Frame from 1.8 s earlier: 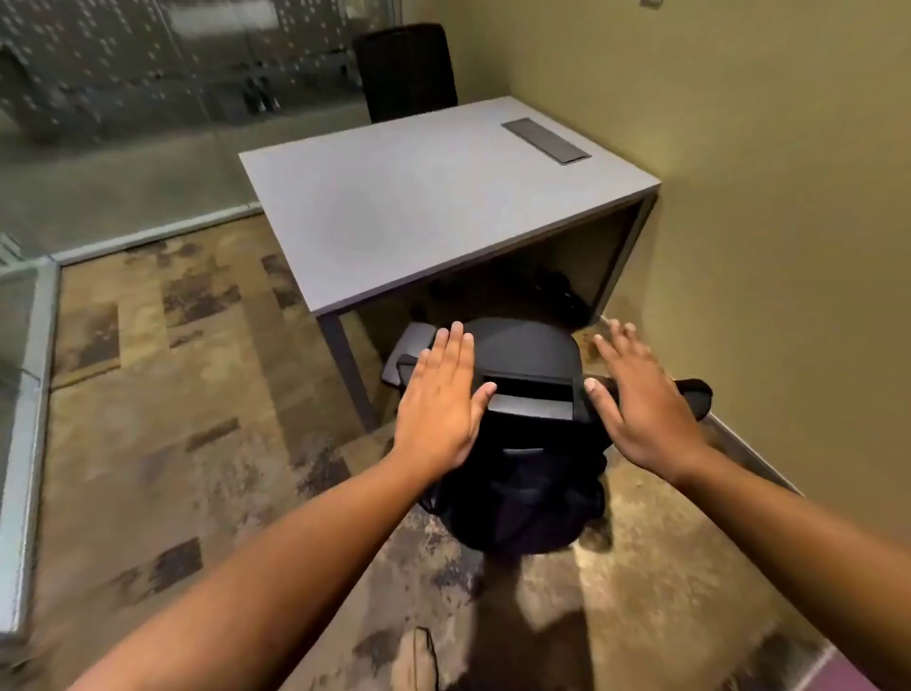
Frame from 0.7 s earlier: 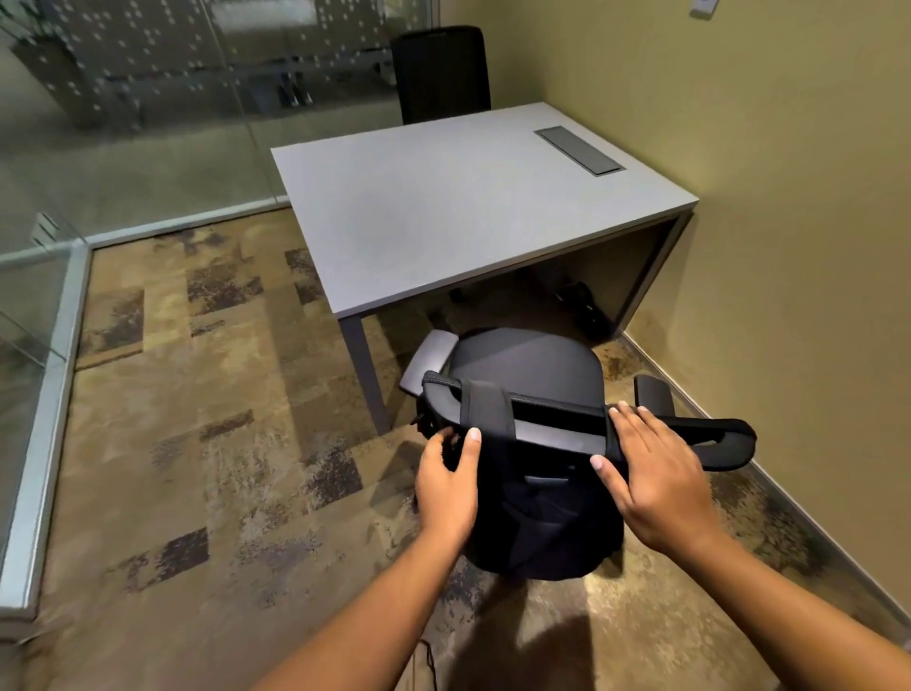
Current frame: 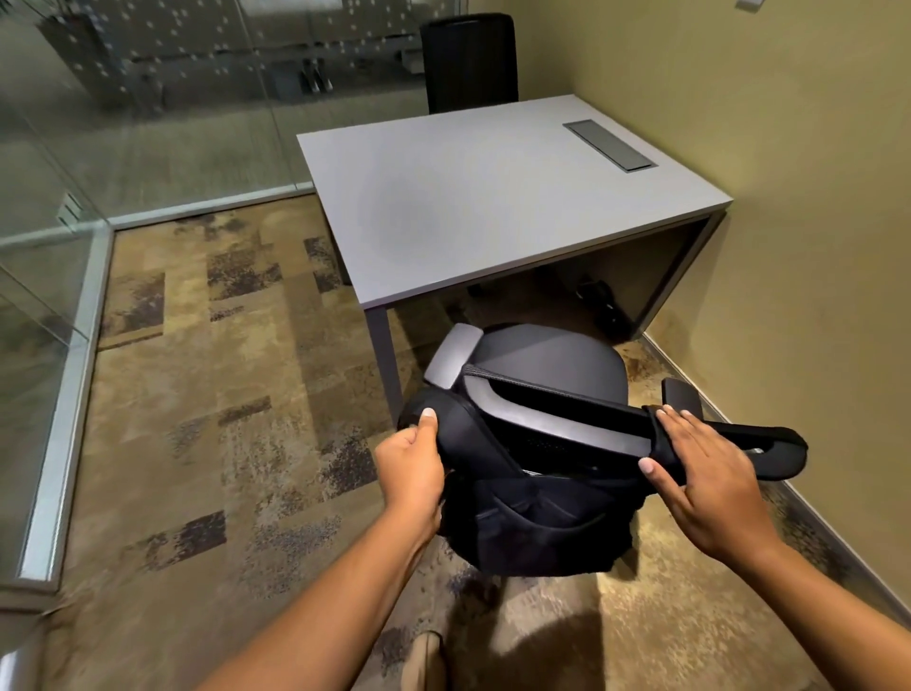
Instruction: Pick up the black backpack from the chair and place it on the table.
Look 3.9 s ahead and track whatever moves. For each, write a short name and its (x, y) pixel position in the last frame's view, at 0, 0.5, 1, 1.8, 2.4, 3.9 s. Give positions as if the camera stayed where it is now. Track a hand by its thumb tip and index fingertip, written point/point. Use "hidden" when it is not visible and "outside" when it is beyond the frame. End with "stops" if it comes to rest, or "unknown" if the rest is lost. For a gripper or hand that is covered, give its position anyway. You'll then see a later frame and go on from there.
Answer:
black backpack: (538, 513) (578, 557) (710, 583) outside outside outside
black office chair with armrests: (562, 406) (547, 403) (657, 185) stops
left hand: (428, 412)/(425, 451) (537, 478)/(487, 513) (753, 475)/(669, 513) outside/(877, 391) outside (883, 216)/(895, 190)
right hand: (645, 455)/(660, 412) (643, 471)/(635, 433) (848, 489)/(837, 454) outside outside outside

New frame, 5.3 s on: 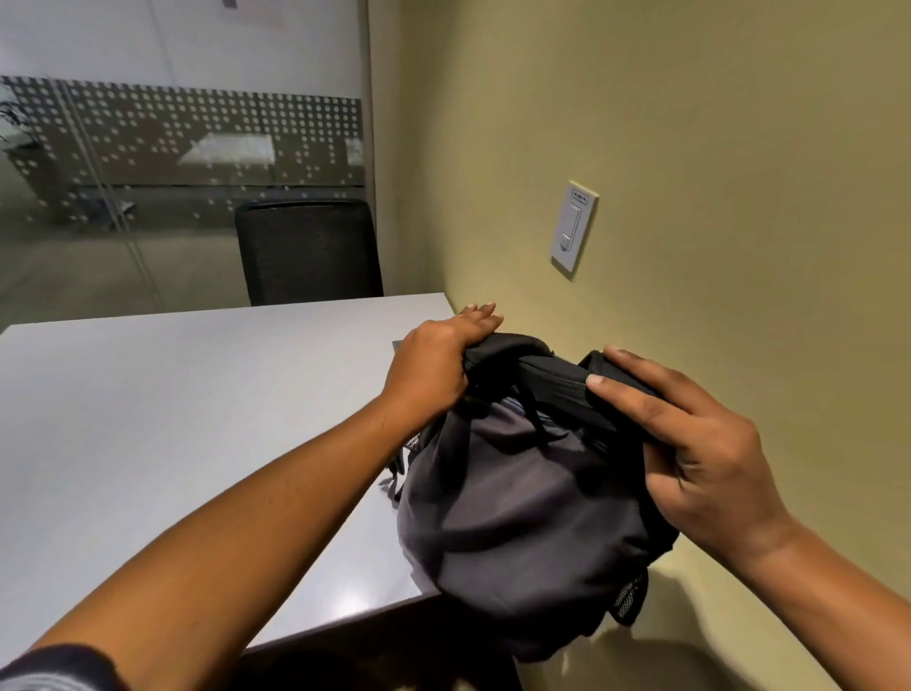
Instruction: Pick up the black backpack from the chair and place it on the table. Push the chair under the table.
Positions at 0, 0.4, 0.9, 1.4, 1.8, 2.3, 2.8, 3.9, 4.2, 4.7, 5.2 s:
black backpack: (534, 499) (547, 453) (557, 436) (567, 430) (570, 417) (572, 415) (572, 418) (561, 401) (560, 399) (560, 400) (534, 404)
left hand: (472, 357)/(498, 312) (493, 332)/(489, 293) (479, 497)/(443, 478) (500, 510)/(467, 486) (491, 491)/(463, 469) (489, 489)/(460, 465) (484, 486)/(458, 462) (479, 466)/(454, 446) (478, 464)/(454, 443) (471, 467)/(447, 444) (452, 507)/(430, 474)
right hand: (645, 415)/(597, 372) (612, 389)/(598, 338) (580, 497)/(564, 471) (583, 477)/(555, 448) (577, 469)/(556, 436) (552, 480)/(553, 447) (531, 488)/(530, 450) (517, 469)/(521, 437) (517, 468)/(519, 434) (513, 467)/(514, 427) (519, 497)/(536, 463)

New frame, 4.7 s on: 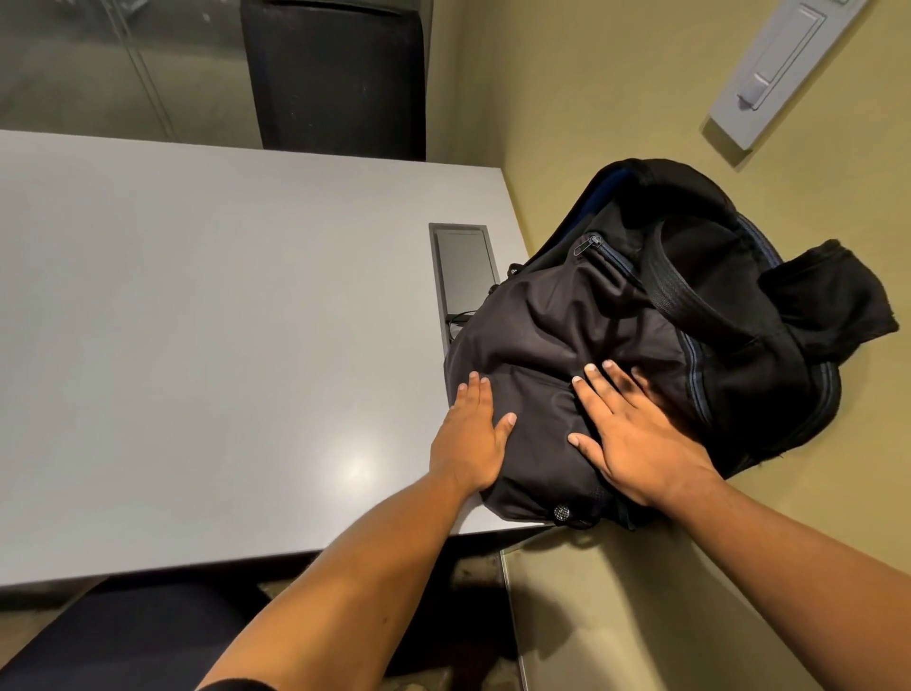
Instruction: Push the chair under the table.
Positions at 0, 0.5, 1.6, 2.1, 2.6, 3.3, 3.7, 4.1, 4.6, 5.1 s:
black backpack: (641, 342) (359, 567) stops
black office chair with armrests: (135, 638) (135, 638) (135, 638) (135, 638) (135, 638) outside outside outside outside outside
left hand: (509, 411)/(483, 374) (479, 464)/(456, 414) outside unknown
right hand: (570, 430)/(579, 374) (578, 483)/(607, 435) outside unknown

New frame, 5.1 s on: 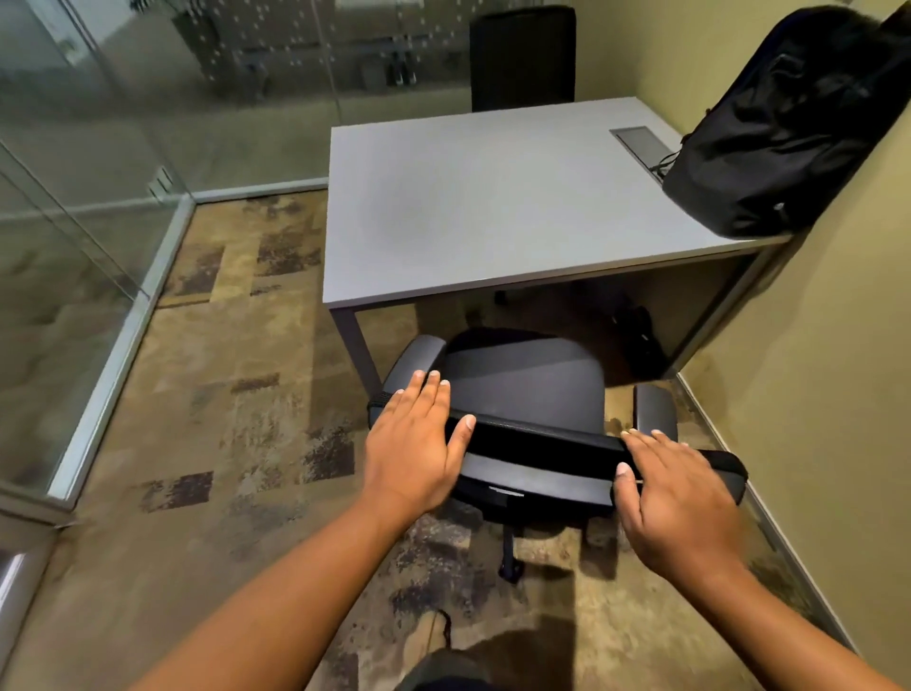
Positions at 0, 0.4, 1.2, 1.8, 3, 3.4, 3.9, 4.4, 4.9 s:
black office chair with armrests: (534, 435) (546, 403) (564, 365) (557, 337) (555, 307) (549, 300) (552, 295) stops
left hand: (469, 413)/(445, 377) (503, 361)/(473, 334) (527, 304)/(499, 283) (540, 270)/(512, 256) (526, 231)/(499, 218) (517, 222)/(494, 209) (519, 220)/(498, 204) (520, 220)/(498, 202) (519, 215)/(500, 193)
right hand: (622, 468)/(629, 445) (638, 401)/(642, 375) (662, 306)/(653, 299) (677, 257)/(667, 252) (644, 213)/(637, 214) (635, 206)/(628, 204) (636, 199)/(629, 194) stops

